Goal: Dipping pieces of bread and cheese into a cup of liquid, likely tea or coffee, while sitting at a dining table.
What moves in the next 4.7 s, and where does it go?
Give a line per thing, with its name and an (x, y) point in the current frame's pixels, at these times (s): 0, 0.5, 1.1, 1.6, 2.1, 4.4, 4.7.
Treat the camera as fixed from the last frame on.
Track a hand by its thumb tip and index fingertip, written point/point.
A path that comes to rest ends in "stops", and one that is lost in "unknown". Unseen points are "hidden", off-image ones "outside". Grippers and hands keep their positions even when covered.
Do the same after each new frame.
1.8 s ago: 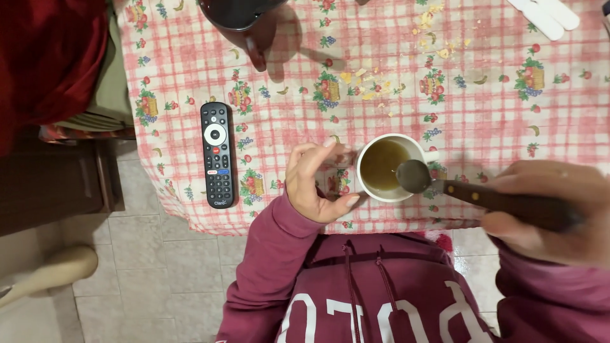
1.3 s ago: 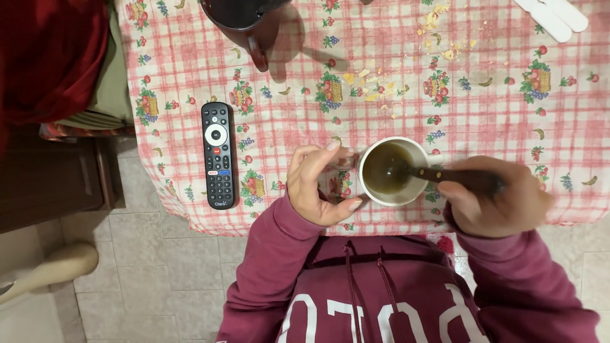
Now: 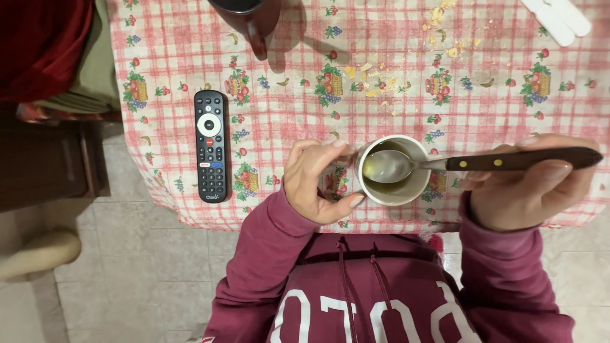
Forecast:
metal spoon with wooden handle: (472, 163) (476, 162) (476, 182) (495, 181) (481, 175) (524, 164) (481, 173)
left hand: (363, 194)/(339, 144) (358, 190)/(351, 156) (359, 189)/(350, 155) (364, 188)/(355, 154) (361, 173)/(360, 160) (353, 190)/(340, 145) (381, 209)/(348, 126)
right hand: (566, 167)/(536, 151) (576, 168)/(541, 150) (558, 209)/(548, 163) (583, 213)/(572, 169) (564, 202)/(546, 162) outside/(597, 147) (589, 180)/(559, 148)

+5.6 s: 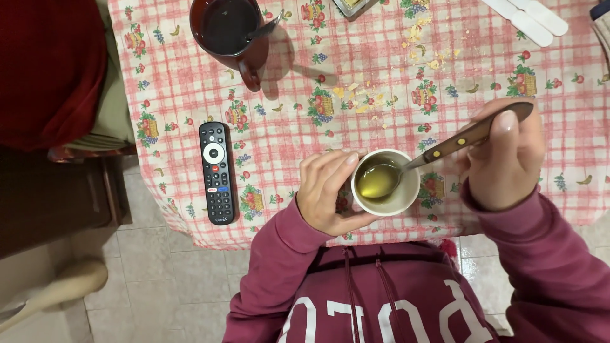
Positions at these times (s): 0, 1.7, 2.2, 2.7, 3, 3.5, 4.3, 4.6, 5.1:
metal spoon with wooden handle: (444, 149) hidden hidden (545, 190) (489, 165) (414, 203) (433, 186) (441, 181) (452, 178)
left hand: (384, 210)/(353, 159) (371, 214)/(346, 155) (367, 215)/(343, 158) (368, 215)/(342, 158) (382, 225)/(343, 160) (381, 212)/(343, 164) (375, 215)/(340, 169) (378, 215)/(345, 168) (379, 213)/(346, 169)

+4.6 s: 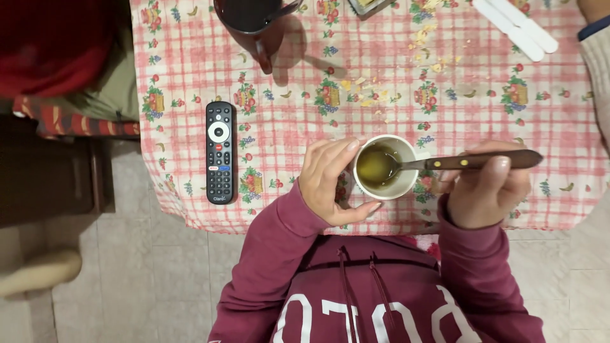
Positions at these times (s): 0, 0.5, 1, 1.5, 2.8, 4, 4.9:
metal spoon with wooden handle: (443, 163) (453, 163) (414, 149) (411, 151) (411, 151) (411, 151) (395, 183)
left hand: (378, 199)/(354, 145) (380, 198)/(355, 145) (368, 188)/(349, 134) (351, 143)/(341, 151) (510, 180)/(498, 148) (372, 202)/(343, 104) (379, 206)/(354, 142)
right hand: (503, 161)/(472, 154) (517, 165)/(489, 157) (437, 140)/(428, 123) (528, 96)/(550, 78) outside (558, 36)/(535, 13) (407, 189)/(403, 171)

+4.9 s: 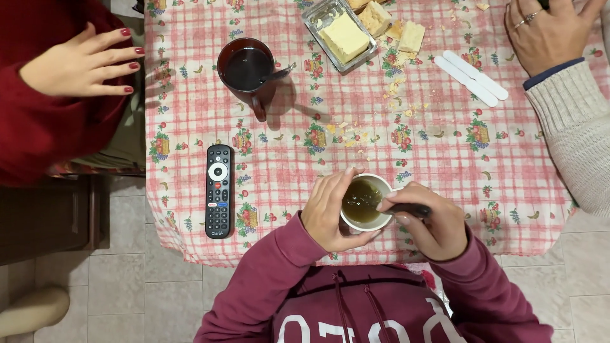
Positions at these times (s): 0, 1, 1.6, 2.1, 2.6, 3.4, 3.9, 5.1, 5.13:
metal spoon with wooden handle: (386, 206) (399, 189) (400, 189) (400, 189) (403, 189) (424, 198) (428, 195) (510, 191) (515, 194)
left hand: (374, 229)/(349, 170) (376, 231)/(353, 173) (365, 235)/(351, 179) (364, 238)/(351, 179) (367, 238)/(352, 179) (368, 237)/(351, 184) (367, 236)/(347, 180) (358, 236)/(334, 181) (358, 236)/(334, 181)
right hand: (398, 212)/(393, 194) (413, 179)/(412, 164) (395, 200)/(385, 199) (397, 207)/(391, 207) (424, 190)/(424, 174) (470, 189)/(465, 189) (483, 188)/(471, 189) (574, 116)/(546, 110) (578, 102)/(552, 92)

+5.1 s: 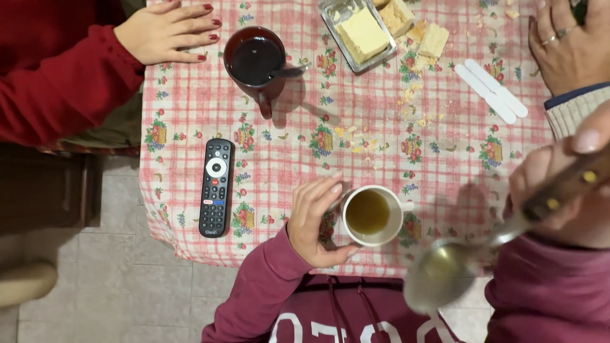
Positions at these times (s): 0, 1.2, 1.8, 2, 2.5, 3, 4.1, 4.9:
metal spoon with wooden handle: (524, 215) hidden (438, 162) (430, 160) (418, 170) (418, 172) (420, 176) (417, 182)
right hand: (607, 123)/(579, 109) outside (502, 131)/(477, 147) (487, 127)/(465, 142) (467, 138)/(449, 148) (463, 143)/(447, 151) (469, 145)/(451, 155) (466, 151)/(449, 159)

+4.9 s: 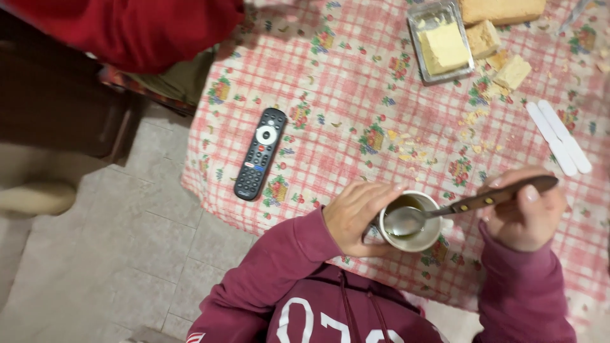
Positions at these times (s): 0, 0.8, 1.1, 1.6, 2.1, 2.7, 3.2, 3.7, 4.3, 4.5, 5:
metal spoon with wooden handle: (465, 206) (466, 189) (495, 189) (548, 196) (555, 290) hidden hidden (557, 286) (493, 221) (466, 217) (451, 214)
left hand: (395, 250)/(398, 186) (391, 238)/(399, 178) (394, 242)/(398, 176) (396, 241)/(398, 171) (396, 238)/(396, 169) (398, 244)/(394, 171) (400, 243)/(398, 169) (395, 241)/(398, 172) (396, 242)/(394, 179) (397, 244)/(391, 171) (401, 154)/(402, 115)
right hand: (531, 189)/(506, 193) (536, 156)/(505, 171) (580, 153)/(540, 172) outside/(604, 143) outside/(609, 95) outside outside outside (575, 224)/(544, 214) (523, 222)/(512, 212) (517, 214)/(481, 196)

